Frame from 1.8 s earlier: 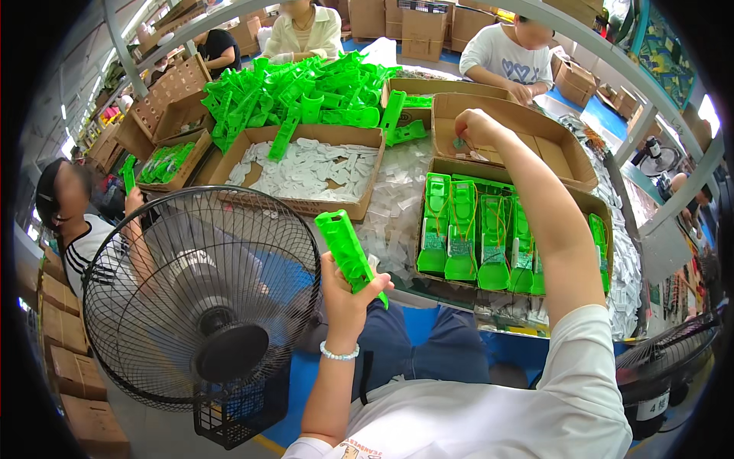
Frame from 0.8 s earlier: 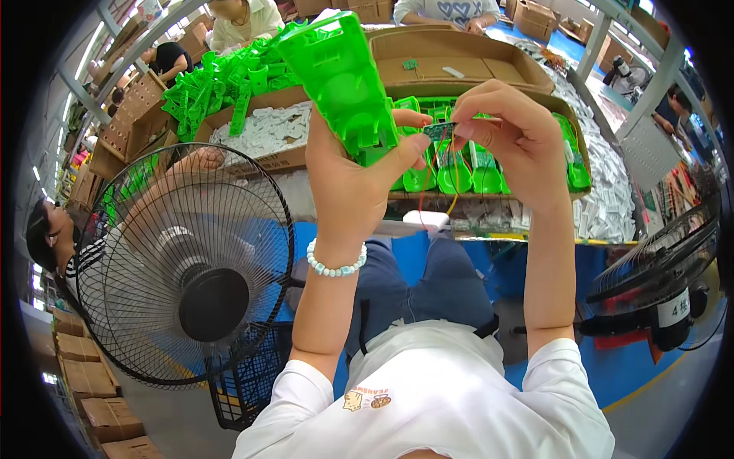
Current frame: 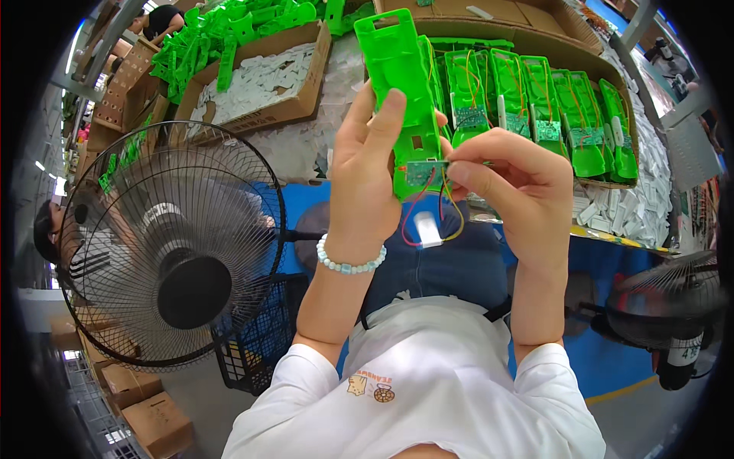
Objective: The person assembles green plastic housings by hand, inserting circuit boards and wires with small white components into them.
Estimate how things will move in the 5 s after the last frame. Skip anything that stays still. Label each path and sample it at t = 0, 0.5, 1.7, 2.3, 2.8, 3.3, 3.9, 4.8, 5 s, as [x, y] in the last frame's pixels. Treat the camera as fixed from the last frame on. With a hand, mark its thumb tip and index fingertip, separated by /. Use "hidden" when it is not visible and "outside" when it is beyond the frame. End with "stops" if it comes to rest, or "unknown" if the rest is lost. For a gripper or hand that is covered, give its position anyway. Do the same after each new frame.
green plastic housing: [401, 98] [412, 99] [415, 108] [428, 112] [431, 111] [403, 118] [412, 125] [424, 130] [425, 132]
circuit board with wires and white component: [425, 173] [414, 156] [414, 175] [430, 173] [429, 171] [413, 181] [408, 188] [420, 185] [420, 185]
left hand: [381, 88]/[413, 85] [392, 140]/[391, 92] [391, 169]/[384, 107] [402, 172]/[385, 109] [405, 180]/[393, 115] [391, 174]/[374, 120] [422, 187]/[385, 118] [397, 192]/[382, 127] [397, 195]/[386, 133]
right hand: [459, 169]/[455, 154] [437, 153]/[438, 142] [436, 171]/[432, 134] [438, 177]/[434, 128] [427, 175]/[431, 127] [435, 184]/[430, 134] [441, 187]/[436, 146] [423, 193]/[425, 141] [421, 192]/[426, 142]

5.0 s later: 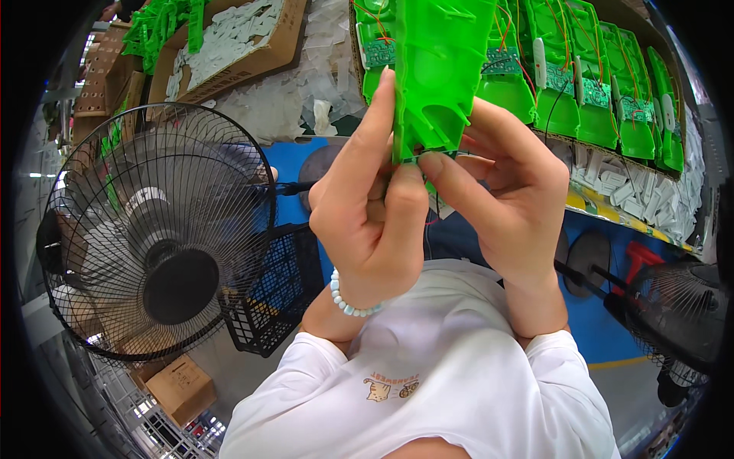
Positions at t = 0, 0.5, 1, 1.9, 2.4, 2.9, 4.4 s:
green plastic housing: [436, 78] [337, 106] [324, 126] [336, 126] [445, 176] [461, 205] [304, 158]
circuit board with wires and white component: [429, 156] [364, 174] [364, 175] [383, 220] [437, 266] [426, 296] [320, 219]
left hand: [396, 168]/[375, 81] [297, 186]/[291, 57] [301, 169]/[291, 81] [273, 172]/[377, 122] [412, 222]/[428, 148] [398, 250]/[459, 192] [283, 200]/[310, 150]
right hand: [429, 165]/[437, 93] [472, 223]/[459, 150] [485, 173]/[488, 159] [513, 124]/[525, 103] [499, 123]/[519, 97] [473, 134]/[477, 98] [305, 98]/[277, 52]

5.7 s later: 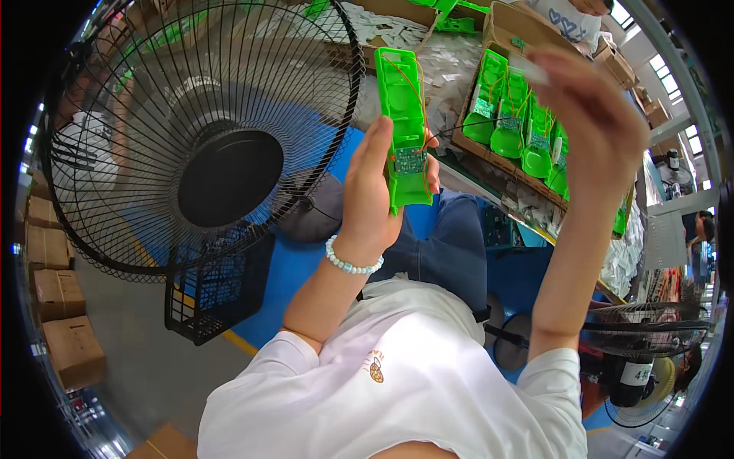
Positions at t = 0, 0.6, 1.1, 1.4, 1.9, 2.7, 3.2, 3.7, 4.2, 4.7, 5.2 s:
green plastic housing: [404, 126] [466, 120] [491, 137] [498, 141] [497, 137] [496, 140] [476, 131] [482, 138] stops
circuit board with wires and white component: [408, 161] [468, 161] [488, 167] hidden hidden hidden [471, 158] [478, 168] stops
white oval port cover: [529, 70] [490, 186] [499, 175] [495, 172] [498, 171] [492, 174] [461, 144] [466, 156] [463, 161] [459, 157] [464, 160]
left hand: [378, 120]/[423, 126] [476, 126]/[459, 92] [486, 131]/[485, 117] [488, 144]/[486, 126] [489, 135]/[487, 121] [492, 145]/[490, 129] [447, 110]/[488, 139] [452, 125]/[492, 143] [452, 130]/[486, 148] stops
right hand: [539, 85]/[534, 65] [501, 192]/[505, 174] [508, 178]/[516, 157] [501, 175]/[510, 153] [504, 170]/[505, 160] [497, 170]/[499, 165] [502, 187]/[517, 167] [476, 193]/[491, 162] [477, 195]/[493, 163] [473, 197]/[490, 158] [474, 197]/[489, 158]

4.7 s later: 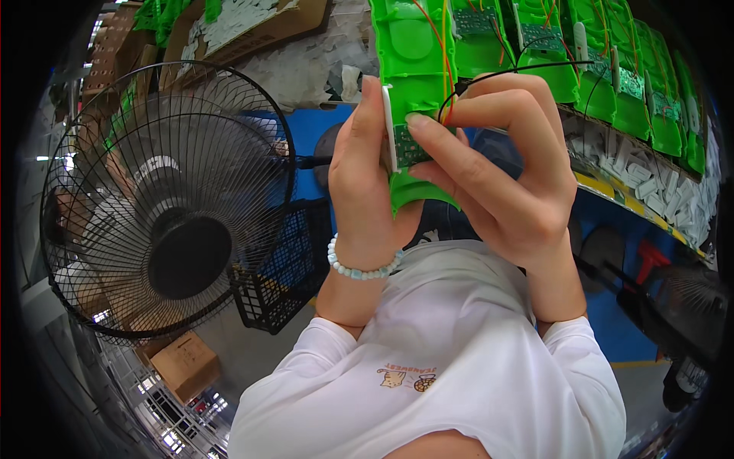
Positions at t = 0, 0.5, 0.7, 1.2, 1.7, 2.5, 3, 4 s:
green plastic housing: [415, 83] [421, 82] [413, 80] [418, 72] [400, 78] [437, 90] [505, 88] [561, 130]
circuit board with wires and white component: [409, 145] [416, 149] [414, 145] [429, 130] [406, 137] [430, 172] [477, 174] hidden
white oval port cover: [389, 129] [398, 131] [395, 128] [389, 105] [366, 117] [395, 153] [453, 158] hidden
left hand: [358, 87]/[433, 96] [351, 93]/[426, 93] [353, 89]/[424, 93] [411, 122]/[391, 51] [405, 138]/[381, 57] [433, 166]/[383, 67] [461, 193]/[443, 86] [454, 200]/[436, 133]
right hand: [432, 185]/[422, 126] [434, 184]/[423, 125] [430, 182]/[421, 121] [434, 155]/[442, 102] [459, 162]/[490, 67] [474, 180]/[469, 114] [487, 184]/[499, 87] [506, 199]/[540, 110]

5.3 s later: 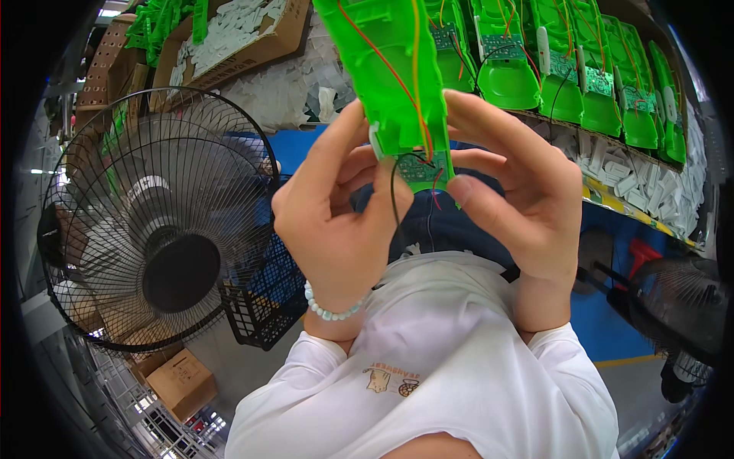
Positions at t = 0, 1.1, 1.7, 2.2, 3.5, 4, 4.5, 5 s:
green plastic housing: [396, 86] [418, 92] [404, 95] [364, 80] [466, 62] hidden [675, 99] [646, 76]
circuit board with wires and white component: [421, 168] [405, 173] [412, 155] [391, 149] [508, 164] [634, 137] [679, 131] [653, 102]
white oval port cover: [375, 141] [379, 161] [371, 125] [354, 134] [471, 165] [692, 130] [675, 106] [640, 92]
left hand: [399, 157]/[366, 97] [421, 171]/[367, 91] [386, 145]/[361, 75] [378, 152]/[339, 72] [509, 201]/[415, 63] [525, 184]/[506, 87] [465, 152]/[475, 110] [390, 125]/[391, 92]
right hand: [456, 182]/[457, 90] [455, 171]/[446, 115] [446, 151]/[445, 98] [420, 167]/[419, 131] [480, 220]/[533, 162] [663, 145]/[700, 139] [652, 142]/[671, 132] [647, 129]/[666, 122]

